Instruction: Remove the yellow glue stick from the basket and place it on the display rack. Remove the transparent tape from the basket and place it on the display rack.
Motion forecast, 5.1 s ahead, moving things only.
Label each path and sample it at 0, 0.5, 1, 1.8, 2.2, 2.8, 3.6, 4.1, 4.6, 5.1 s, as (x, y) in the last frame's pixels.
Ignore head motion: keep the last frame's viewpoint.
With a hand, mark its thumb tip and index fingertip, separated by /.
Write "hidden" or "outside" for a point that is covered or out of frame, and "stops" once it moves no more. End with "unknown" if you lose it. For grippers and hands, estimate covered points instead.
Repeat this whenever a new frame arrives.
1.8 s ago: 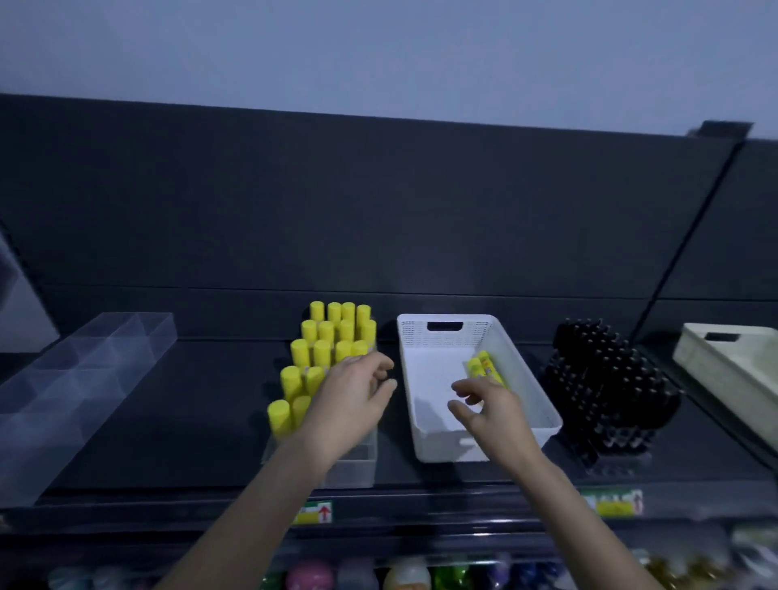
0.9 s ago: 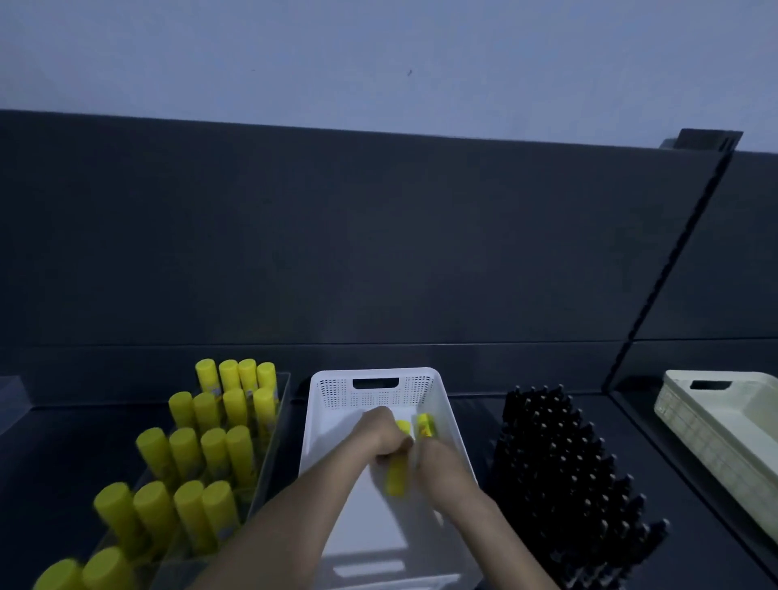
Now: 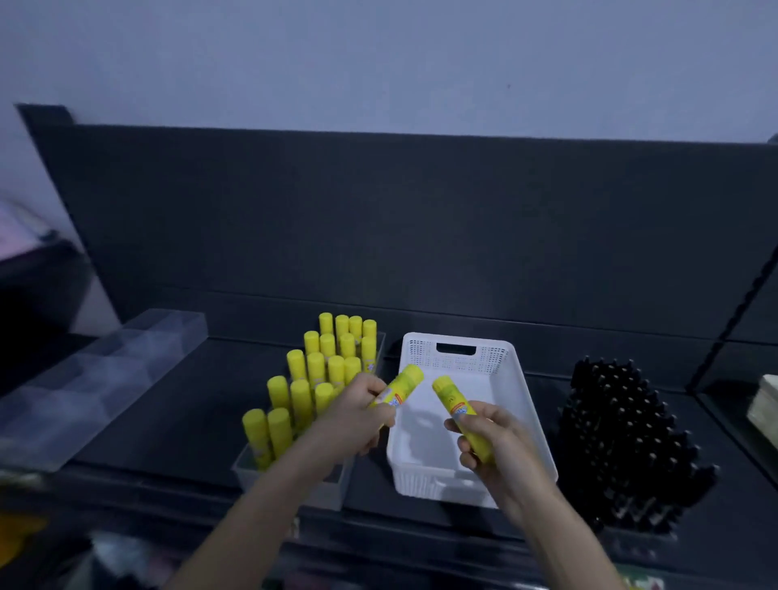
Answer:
yellow glue stick: (397, 389) (255, 444) (230, 485) (323, 444) (339, 441) (343, 451) (343, 451) (324, 439) stops
yellow glue stick: (462, 417) (331, 446) (309, 451) (302, 453) stops
white solid-bottom basket: (464, 414) (464, 414) (464, 414) (464, 414) (464, 414) (464, 414) (464, 414) (465, 416) (489, 470) outside
left hand: (390, 409)/(389, 395) (249, 460)/(240, 456) (216, 487)/(211, 458) (288, 432)/(288, 392) (292, 437)/(296, 398) (286, 446)/(297, 417) (287, 449)/(300, 407) (355, 449)/(375, 433) (409, 504)/(405, 523) outside
right hand: (453, 419)/(454, 409) (332, 447)/(333, 424) (302, 451)/(319, 439) (295, 451)/(307, 444) (314, 445)/(329, 439) (315, 455)/(328, 425) (310, 458)/(323, 438) (458, 483)/(449, 452) (562, 581)/(566, 530) outside

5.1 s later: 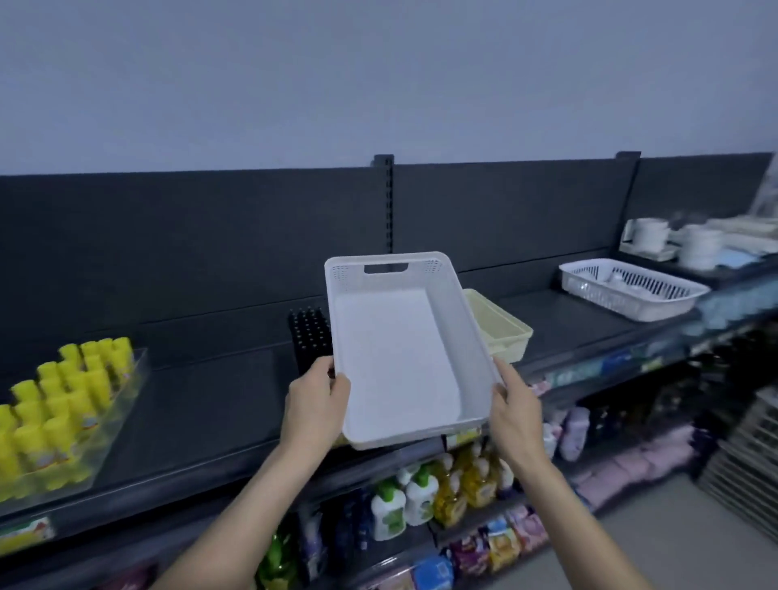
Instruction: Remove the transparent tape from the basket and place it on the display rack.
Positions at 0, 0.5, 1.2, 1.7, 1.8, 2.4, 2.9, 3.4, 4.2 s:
white solid-bottom basket: (406, 348) (464, 314) (427, 336) (373, 343) (373, 343) (373, 343) (373, 343) hidden hidden
white slotted basket: (632, 288) (632, 288) (632, 288) (632, 288) (632, 288) (624, 297) (633, 280) (652, 305) outside
left hand: (337, 369)/(350, 370) (433, 310)/(435, 320) (466, 302)/(460, 304) (623, 308)/(613, 304) (636, 306)/(624, 302) (622, 290)/(613, 288) (645, 280)/(640, 274) (699, 334)/(690, 315) outside
right hand: (494, 383)/(484, 353) (550, 303)/(538, 299) (547, 301)/(538, 296) (668, 300)/(661, 293) (686, 296)/(680, 289) (685, 281)/(682, 281) (690, 273)/(680, 269) (677, 288)/(665, 281) (496, 497)/(481, 503)

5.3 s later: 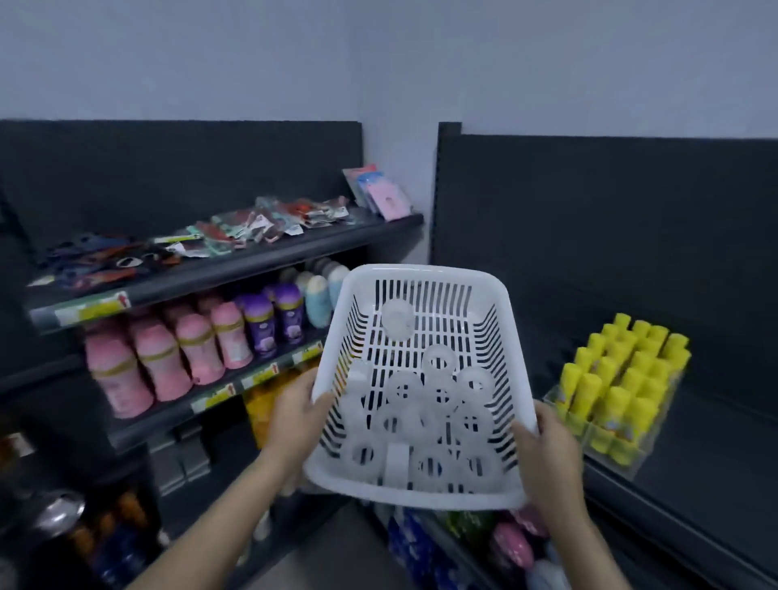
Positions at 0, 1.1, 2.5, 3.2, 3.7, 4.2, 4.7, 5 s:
white slotted basket: (422, 387) (497, 309) (514, 323) stops
transparent tape roll: hidden hidden (518, 335) (479, 282) (447, 280) (443, 274) (438, 268) hidden
transparent tape roll: hidden hidden (504, 307) (425, 248) (418, 250) (428, 248) (449, 254) (440, 261)
transparent tape roll: hidden hidden (509, 308) (422, 250) (418, 255) (428, 251) (426, 246) (420, 254)
left hand: (327, 388)/(335, 370) (447, 301)/(435, 305) (501, 327)/(521, 313) (431, 271)/(431, 255) (423, 272)/(426, 257) (432, 271)/(438, 256) (435, 262)/(438, 250) (421, 269)/(430, 255)
right hand: (520, 425)/(512, 408) (562, 343)/(567, 341) (516, 329)/(523, 335) (475, 283)/(486, 279) (447, 278)/(454, 278) (438, 267)/(445, 258) (452, 269)/(465, 260) (444, 277)/(453, 272)

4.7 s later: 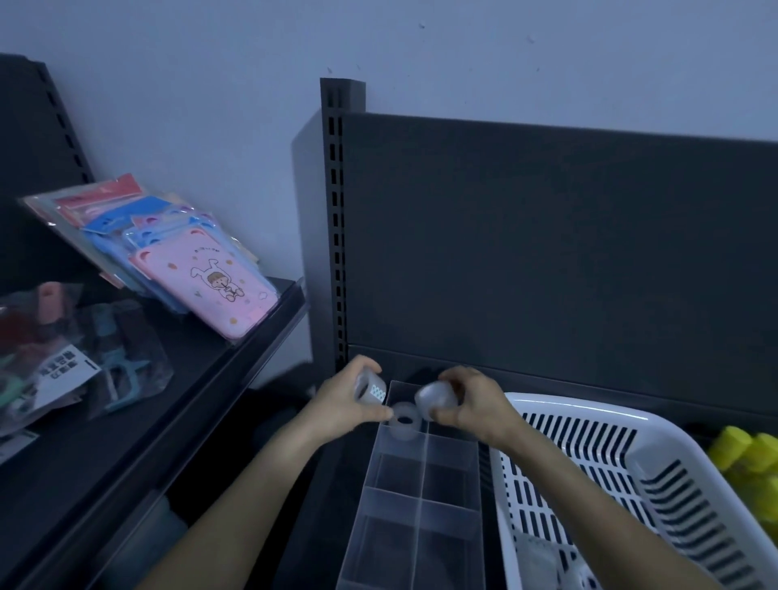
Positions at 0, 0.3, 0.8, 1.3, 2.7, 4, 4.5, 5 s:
transparent tape roll: (435, 399) (401, 401) (401, 406) hidden (400, 405) stops
transparent tape roll: (372, 388) (355, 402) (363, 391) (449, 418) (449, 429) (449, 429) (449, 429) hidden
transparent tape roll: hidden hidden hidden hidden (640, 585) (657, 521) (505, 412) (442, 410)
transparent tape roll: hidden hidden hidden hidden outside (608, 555) (422, 439) (380, 424)
transparent tape roll: hidden hidden hidden hidden (602, 572) (597, 528) (401, 428) (363, 414)
left hand: (394, 410)/(385, 373) (360, 425)/(362, 382) (371, 415)/(366, 385) (447, 422)/(439, 404) outside/(627, 558) (617, 579)/(605, 506) (434, 466)/(415, 422) (382, 438)/(375, 409)
right hand: (429, 410)/(434, 372) (400, 413)/(404, 389) (412, 407)/(415, 392) (570, 452)/(561, 445) outside/(622, 561) (656, 533)/(659, 487) (499, 424)/(505, 392) (442, 410)/(455, 392)

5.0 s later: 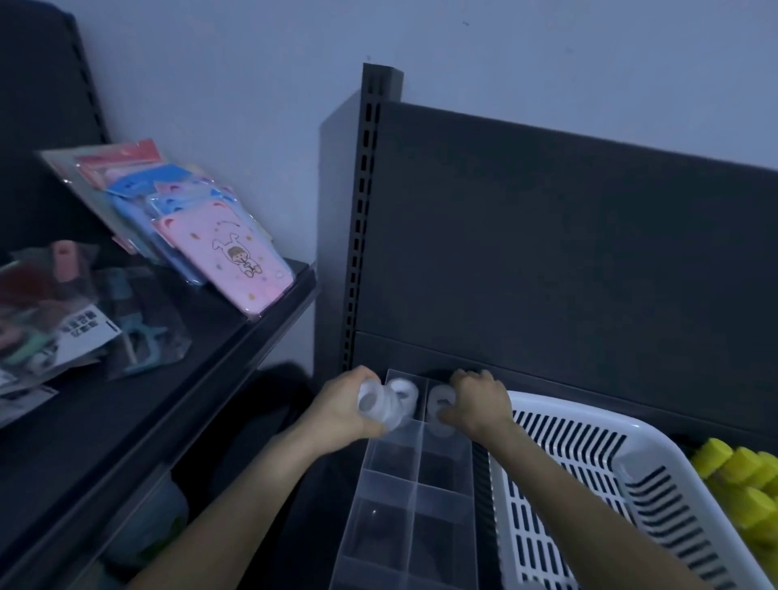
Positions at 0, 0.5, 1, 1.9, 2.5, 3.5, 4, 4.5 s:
transparent tape roll: (388, 410) (409, 415) (386, 454) (391, 465) hidden hidden hidden hidden
transparent tape roll: (372, 399) (389, 398) (344, 412) (394, 438) (390, 445) stops
transparent tape roll: hidden hidden hidden hidden outside outside outside (661, 538)
transparent tape roll: hidden hidden hidden hidden hidden outside outside (603, 554)
transparent tape roll: outside outside outside outside outside outside (590, 571) (587, 528)
left hand: (389, 425)/(384, 396) (401, 432)/(403, 392) (370, 440)/(361, 405) (385, 442)/(382, 431) (541, 507)/(535, 463) outside/(614, 574) outside/(610, 555) (611, 573)/(601, 512)
right hand: (443, 403)/(456, 387) (403, 432)/(395, 382) (389, 456)/(399, 438) (519, 463)/(508, 451) (662, 558)/(653, 542) outside/(651, 532) outside/(661, 529) (648, 545)/(644, 495)

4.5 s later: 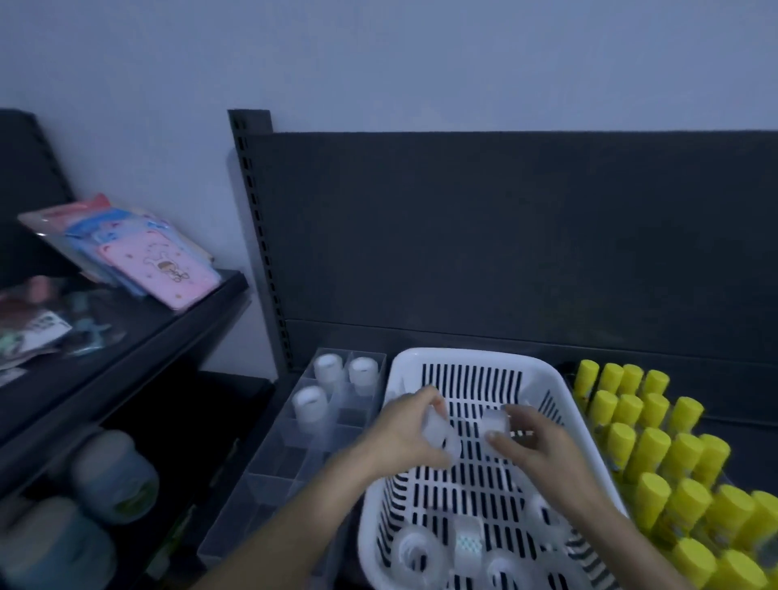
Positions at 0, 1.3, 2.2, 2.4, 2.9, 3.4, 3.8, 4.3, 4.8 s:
transparent tape roll: (494, 427) (323, 419) hidden hidden hidden hidden hidden hidden hidden
transparent tape roll: (446, 444) (320, 390) (345, 405) stops
transparent tape roll: (434, 427) (300, 378) (282, 418) (290, 441) (292, 464) (287, 459) stops
transparent tape roll: (467, 544) (467, 544) (467, 544) (467, 544) (467, 544) (467, 552) (495, 495) (449, 443) (287, 426)
pair of transparent tape rolls: (418, 557) (418, 557) (418, 557) (418, 557) (418, 557) (425, 558) (442, 530) (385, 441) (235, 428)
left hand: (451, 457)/(446, 413) (317, 404)/(317, 375) (278, 435)/(303, 394) (283, 457)/(285, 432) (313, 436)/(314, 420) (448, 582)/(428, 550) (433, 551)/(454, 509) (395, 465)/(390, 411) (247, 449)/(246, 417)
right hand: (482, 433)/(494, 402) (305, 413)/(306, 367) (348, 410)/(361, 395) (352, 392)/(366, 378) (436, 419)/(440, 405) (476, 559)/(470, 492) (481, 505)/(487, 465) (446, 449)/(448, 421) (283, 437)/(293, 413)

